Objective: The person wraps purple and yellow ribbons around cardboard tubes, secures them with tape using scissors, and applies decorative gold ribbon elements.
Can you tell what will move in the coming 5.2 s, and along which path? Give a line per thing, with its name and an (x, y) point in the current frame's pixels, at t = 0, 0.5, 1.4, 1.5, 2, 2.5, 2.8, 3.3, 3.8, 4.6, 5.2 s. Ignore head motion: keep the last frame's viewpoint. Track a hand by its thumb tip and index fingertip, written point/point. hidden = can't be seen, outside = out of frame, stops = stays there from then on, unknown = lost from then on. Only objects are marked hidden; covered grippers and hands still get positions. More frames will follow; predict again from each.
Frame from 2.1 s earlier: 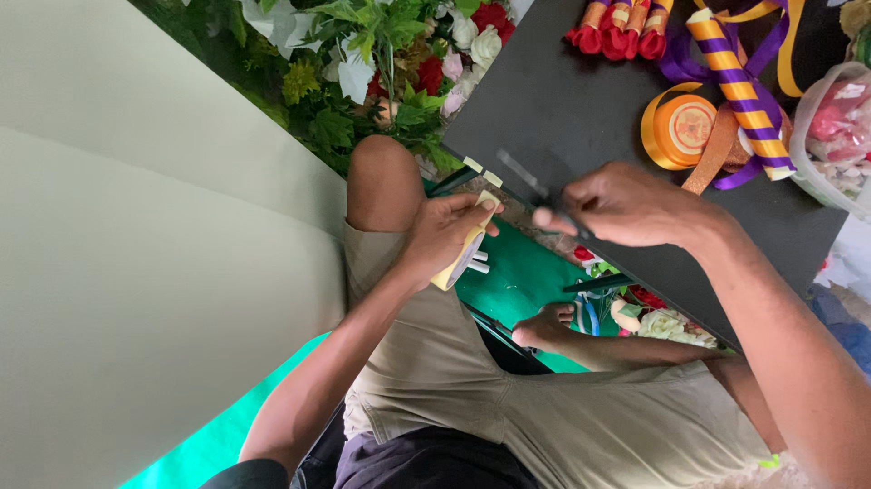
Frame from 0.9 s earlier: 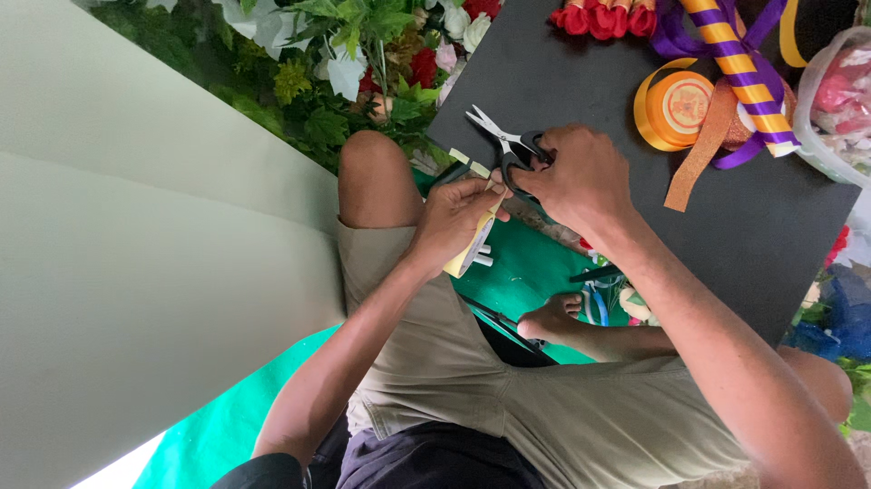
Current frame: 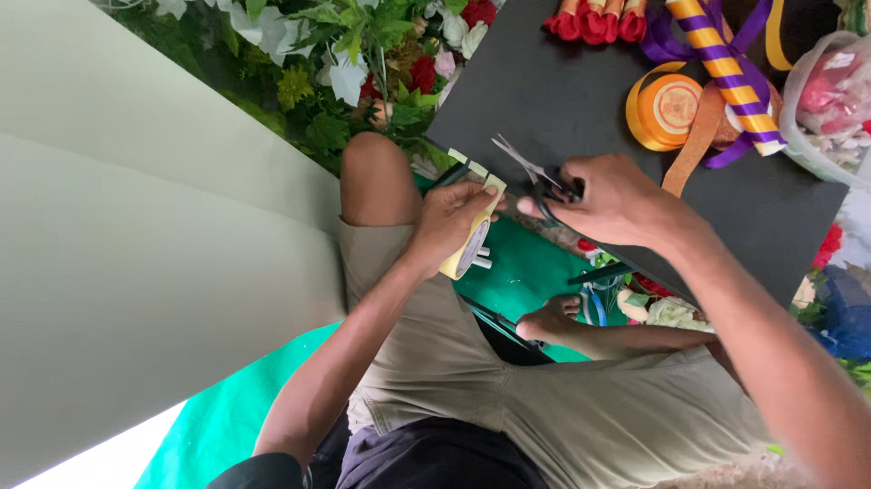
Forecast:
black-handled scissors: (538, 177) (551, 225) (533, 210) (533, 209) (537, 212) (539, 229) (565, 184) (570, 173) (529, 162) (535, 167) (582, 247)
pale yellow tape roll: (465, 249) (466, 250) (466, 250) (466, 249) (466, 248) (453, 264) (471, 262) (486, 253) stops
left hand: (498, 191)/(500, 198) (499, 194)/(502, 206) (499, 193)/(502, 202) (502, 194)/(506, 202) (500, 192)/(502, 201) (489, 211)/(494, 219) (507, 208)/(514, 217) (523, 199)/(527, 206) (524, 197)/(525, 208) (520, 202)/(523, 205) (519, 200)/(519, 217)
right hand: (532, 205)/(562, 207) (540, 236)/(585, 269) (528, 225)/(565, 248) (512, 225)/(561, 247) (512, 231)/(569, 248) (521, 245)/(578, 251) (549, 205)/(597, 231) (556, 194)/(584, 209) (530, 174)/(564, 188) (549, 190)/(568, 184) (600, 263)/(593, 294)

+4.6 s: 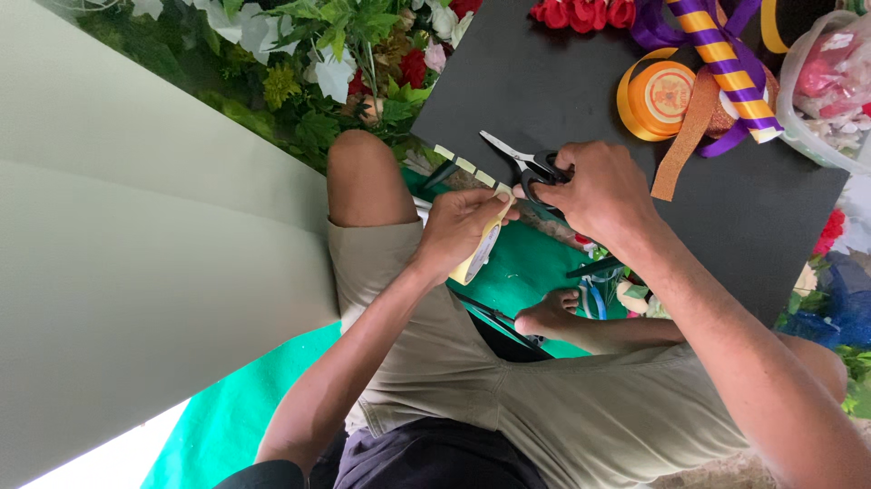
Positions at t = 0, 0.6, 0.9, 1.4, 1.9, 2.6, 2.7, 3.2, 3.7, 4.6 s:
black-handled scissors: (524, 162) (573, 244) (563, 234) (553, 227) (550, 222) (548, 221) (547, 221) (550, 221) (545, 225) (585, 173)
pale yellow tape roll: (475, 254) (476, 256) (475, 255) (476, 256) (476, 255) (474, 254) (474, 255) (475, 253) (466, 267) (495, 263)
left hand: (510, 198)/(514, 201) (508, 197)/(509, 214) (505, 197)/(509, 211) (508, 201)/(509, 212) (511, 202)/(513, 213) (509, 203)/(511, 212) (510, 201)/(512, 212) (508, 201)/(512, 208) (498, 221)/(498, 225) (534, 212)/(532, 214)
right hand: (539, 185)/(559, 178) (591, 260)/(585, 291) (562, 246)/(610, 268) (532, 244)/(588, 269) (525, 241)/(584, 265) (524, 240)/(583, 260) (526, 241)/(585, 261) (535, 243)/(592, 255) (527, 240)/(582, 257) (569, 203)/(594, 215)

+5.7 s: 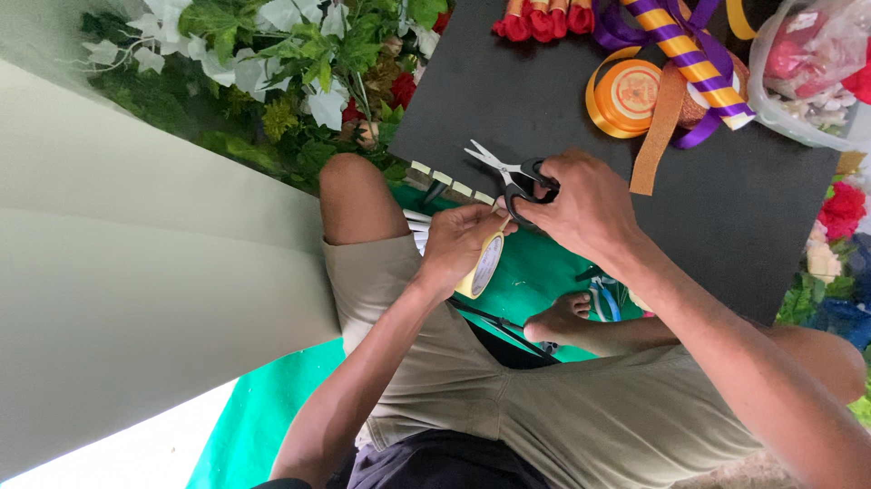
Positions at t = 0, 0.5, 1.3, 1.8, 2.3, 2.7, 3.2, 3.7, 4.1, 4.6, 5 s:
black-handled scissors: (512, 173) (509, 171) (527, 175) (517, 171) (515, 171) (515, 174) (517, 173) (554, 208) (561, 257) (547, 240) (546, 235)
pale yellow tape roll: (480, 265) (481, 268) (483, 267) (481, 267) (479, 273) (473, 298) (473, 293) (482, 274) stops
left hand: (513, 213)/(512, 217) (510, 217)/(510, 219) (507, 217)/(507, 215) (510, 218)/(511, 216) (510, 226)/(510, 230) (501, 237)/(510, 256) (500, 231)/(500, 238) (506, 217)/(508, 220) stops
right hand: (509, 198)/(543, 198) (522, 193)/(548, 200) (530, 200)/(557, 201) (520, 197)/(553, 202) (520, 197)/(553, 205) (515, 203)/(546, 207) (520, 201)/(549, 196) (567, 238)/(585, 238) (542, 269)/(582, 295) (533, 253)/(583, 276) (533, 248)/(585, 266)

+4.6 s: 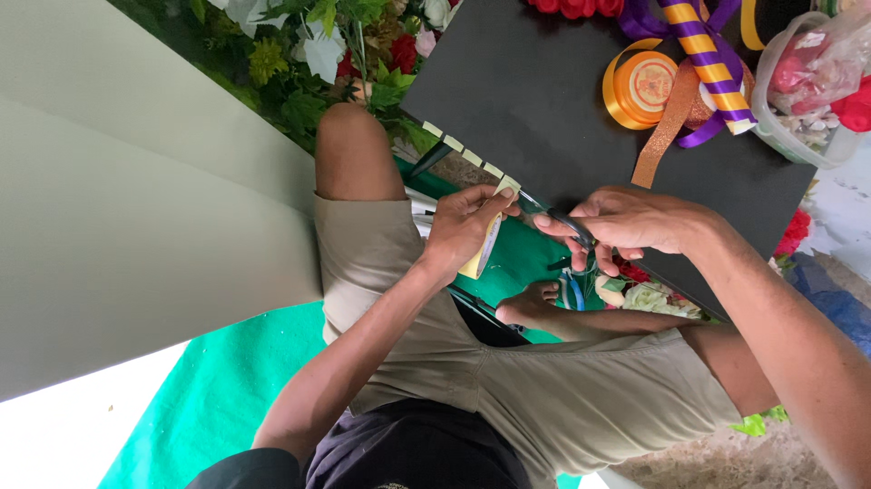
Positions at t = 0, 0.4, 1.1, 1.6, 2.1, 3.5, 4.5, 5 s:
black-handled scissors: (553, 216) (549, 212) (551, 213) (555, 213) (551, 221) (550, 157) (559, 168) (600, 242)
pale yellow tape roll: (479, 247) (478, 245) (478, 244) (478, 245) (465, 263) (500, 251) stops
left hand: (516, 190)/(517, 197) (515, 190)/(517, 197) (515, 189)/(516, 194) (515, 189)/(515, 193) (499, 212)/(502, 214) (535, 199)/(538, 199) (535, 201)/(535, 206) (533, 201)/(535, 218)
right hand: (540, 227)/(581, 256) (536, 224)/(581, 248) (529, 231)/(579, 250) (537, 232)/(585, 248) (536, 239)/(589, 253) (544, 187)/(572, 188) (565, 194)/(589, 185) (581, 258)/(635, 293)

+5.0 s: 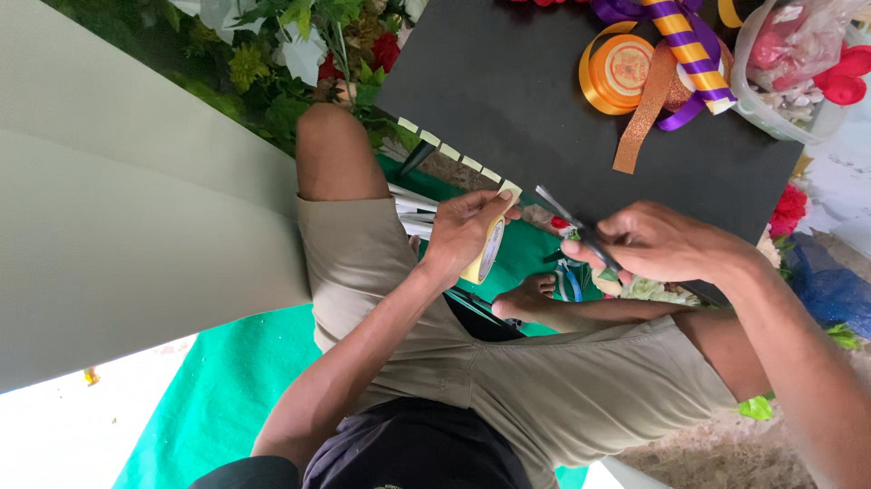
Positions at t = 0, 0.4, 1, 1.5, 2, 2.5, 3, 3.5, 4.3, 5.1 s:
black-handled scissors: (580, 231) (557, 223) (549, 218) (551, 219) (555, 222) (558, 234) (553, 247) (556, 263) (546, 167) (534, 153)
pale yellow tape roll: (482, 251) (480, 251) (481, 252) (480, 251) (480, 252) (467, 255) (468, 255) (473, 264) (499, 244) (499, 247)
small cut piece of tape: hidden hidden hidden (511, 187) (511, 189) (512, 204) (506, 224) (511, 242) (503, 186) (505, 185)
left hand: (512, 193)/(516, 210) (510, 191)/(515, 207) (513, 194)/(517, 202) (513, 193)/(516, 201) (512, 195)/(515, 203) (495, 202)/(495, 210) (500, 221)/(494, 211) (506, 240)/(501, 222) (499, 190)/(486, 193) (503, 194)/(491, 198)
right hand: (561, 248)/(617, 281) (552, 230)/(592, 270) (540, 234)/(588, 257) (532, 237)/(588, 258) (541, 235)/(589, 248) (550, 256)/(618, 239) (544, 279)/(614, 246) (541, 304)/(605, 282) (531, 188)/(565, 199) (525, 175)/(548, 184)

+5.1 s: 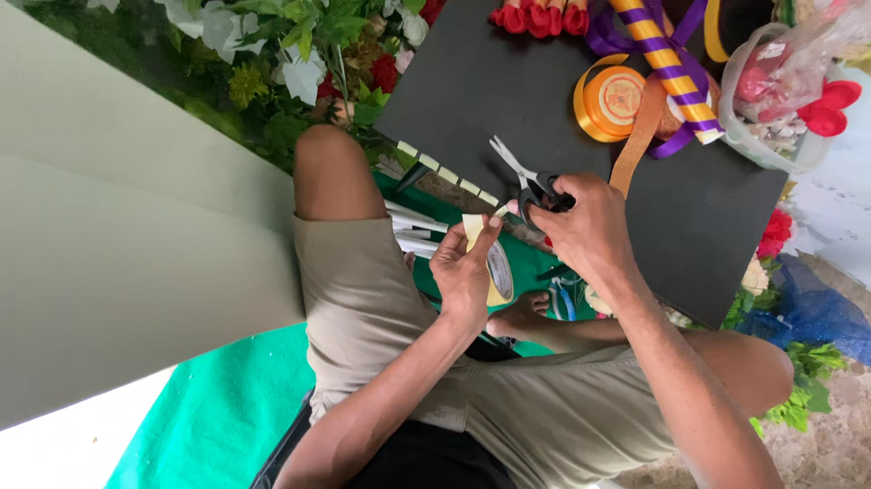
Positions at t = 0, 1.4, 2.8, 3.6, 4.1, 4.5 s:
left hand: (500, 220)/(488, 223) (519, 227)/(528, 227) stops
right hand: (522, 202)/(544, 211) (530, 214)/(558, 215) (548, 213)/(565, 210) (537, 209)/(561, 213) stops

